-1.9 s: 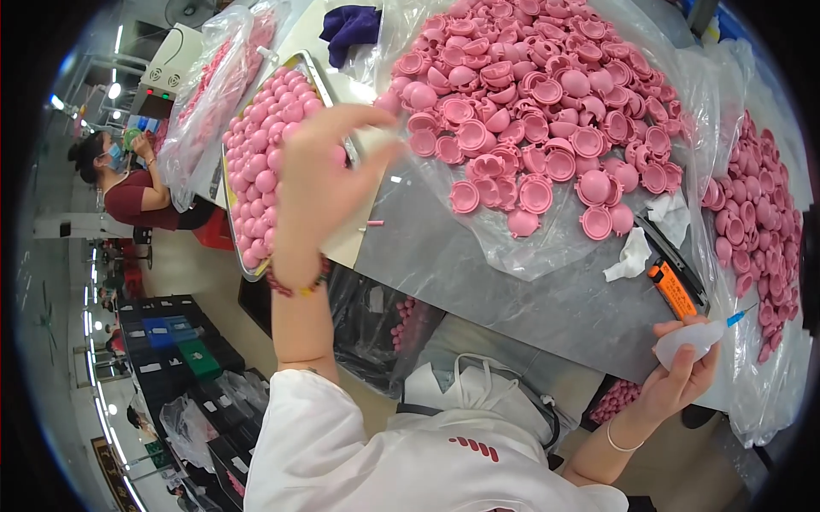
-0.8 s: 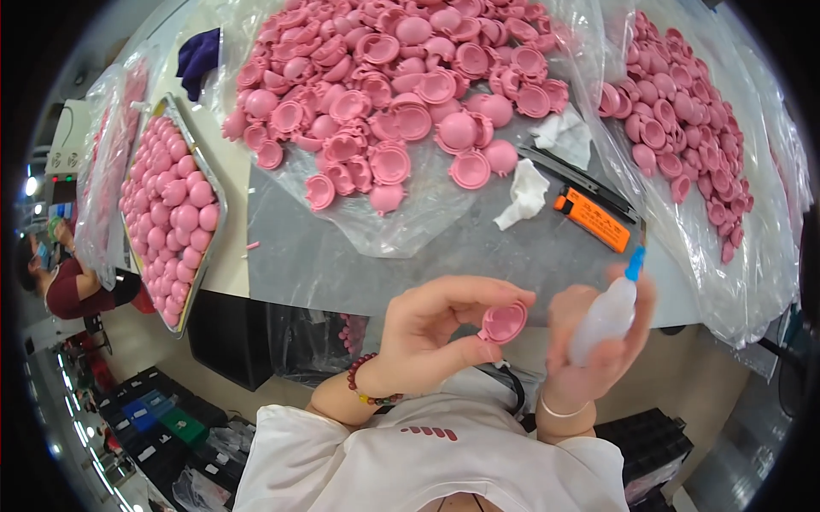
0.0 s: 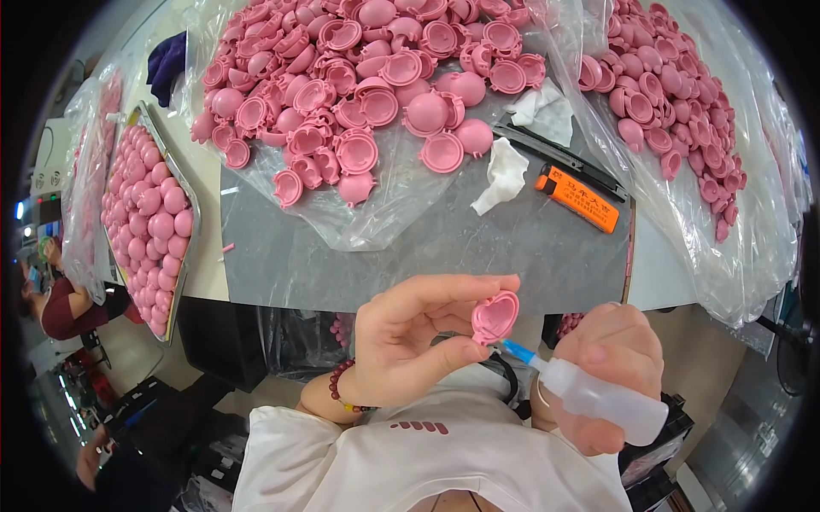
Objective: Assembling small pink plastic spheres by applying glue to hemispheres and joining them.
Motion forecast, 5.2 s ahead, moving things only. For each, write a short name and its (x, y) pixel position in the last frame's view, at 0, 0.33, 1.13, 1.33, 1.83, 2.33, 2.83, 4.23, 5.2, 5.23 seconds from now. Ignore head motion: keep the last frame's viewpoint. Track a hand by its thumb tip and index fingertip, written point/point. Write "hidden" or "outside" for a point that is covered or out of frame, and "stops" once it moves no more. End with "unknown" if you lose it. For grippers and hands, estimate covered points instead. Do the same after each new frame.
translucent glue bottle with blue nozzle: (605, 401) (618, 397) (599, 229) (575, 217) stops
pink plastic hemisphere shell: (495, 316) (497, 322) (462, 333) (467, 331) (482, 321) (486, 314) (497, 313) (526, 334) (517, 327) (517, 327)
small pink plastic dome cap: hidden hidden hidden hidden (703, 191) (602, 285) (577, 266) (543, 328) (527, 327) (527, 327)
left hand: (479, 350)/(488, 282) (490, 370)/(484, 290) (447, 362)/(451, 289) (436, 350)/(459, 283) (458, 365)/(474, 267) (453, 328)/(498, 262) (487, 353)/(488, 271) (515, 357)/(529, 303) (523, 359)/(522, 293) (521, 361)/(522, 296)
right hand: (586, 475)/(582, 348) (601, 477)/(598, 342) (596, 250)/(622, 214) (580, 236)/(612, 198) (709, 206)/(714, 188) (625, 293)/(635, 282) (598, 288)/(600, 256) (532, 336)/(558, 308) (509, 345)/(546, 327) (510, 344)/(546, 328)

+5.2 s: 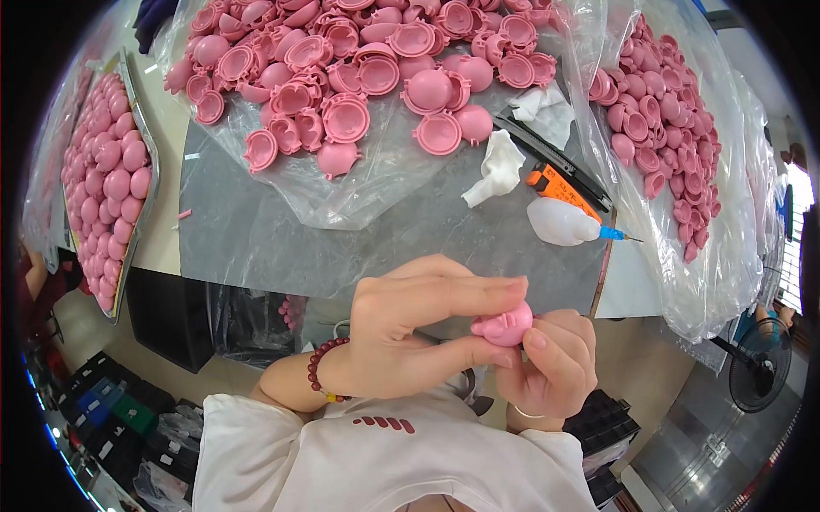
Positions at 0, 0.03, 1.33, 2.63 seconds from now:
translucent glue bottle with blue nozzle: (564, 223) (564, 223) (594, 254) (573, 223)
pink plastic hemisphere shell: (500, 325) (499, 325) (256, 207) hidden
small pink plastic dome cap: (510, 325) (510, 325) (262, 201) hidden
pink plastic hemisphere shell: (260, 150) (260, 150) (260, 150) (248, 285)
left hand: (501, 358)/(508, 290) (499, 360)/(508, 294) (247, 232)/(228, 178) (258, 340)/(215, 244)
right hand: (486, 343)/(533, 327) (487, 342)/(532, 328) (589, 252)/(600, 217) (545, 322)/(580, 322)

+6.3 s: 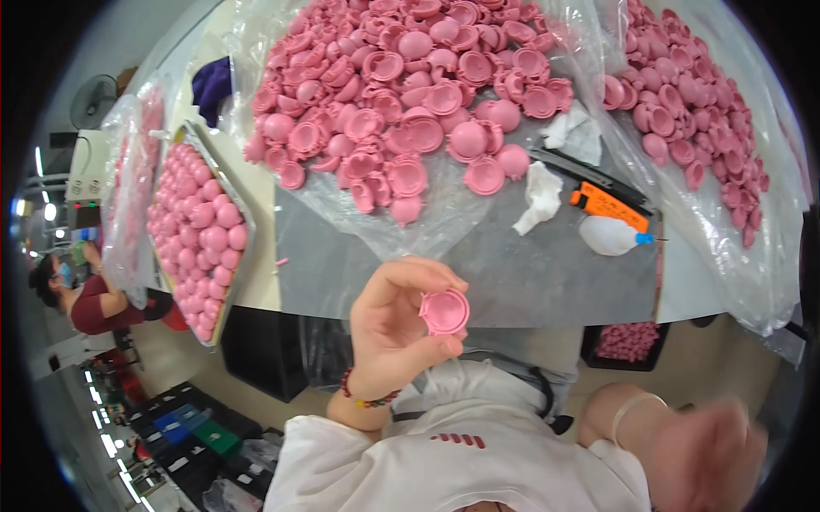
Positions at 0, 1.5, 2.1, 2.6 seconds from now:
translucent glue bottle with blue nozzle: (610, 236) (634, 381) (644, 384) (625, 232)
pink plastic hemisphere shell: (445, 311) (538, 321) (526, 312) (522, 342)
left hand: (457, 345)/(433, 278) (527, 362)/(525, 293) (519, 334)/(520, 298) (501, 352)/(510, 301)
right hand: outside (629, 460)/(619, 326) (628, 449)/(636, 334) (656, 245)/(692, 212)

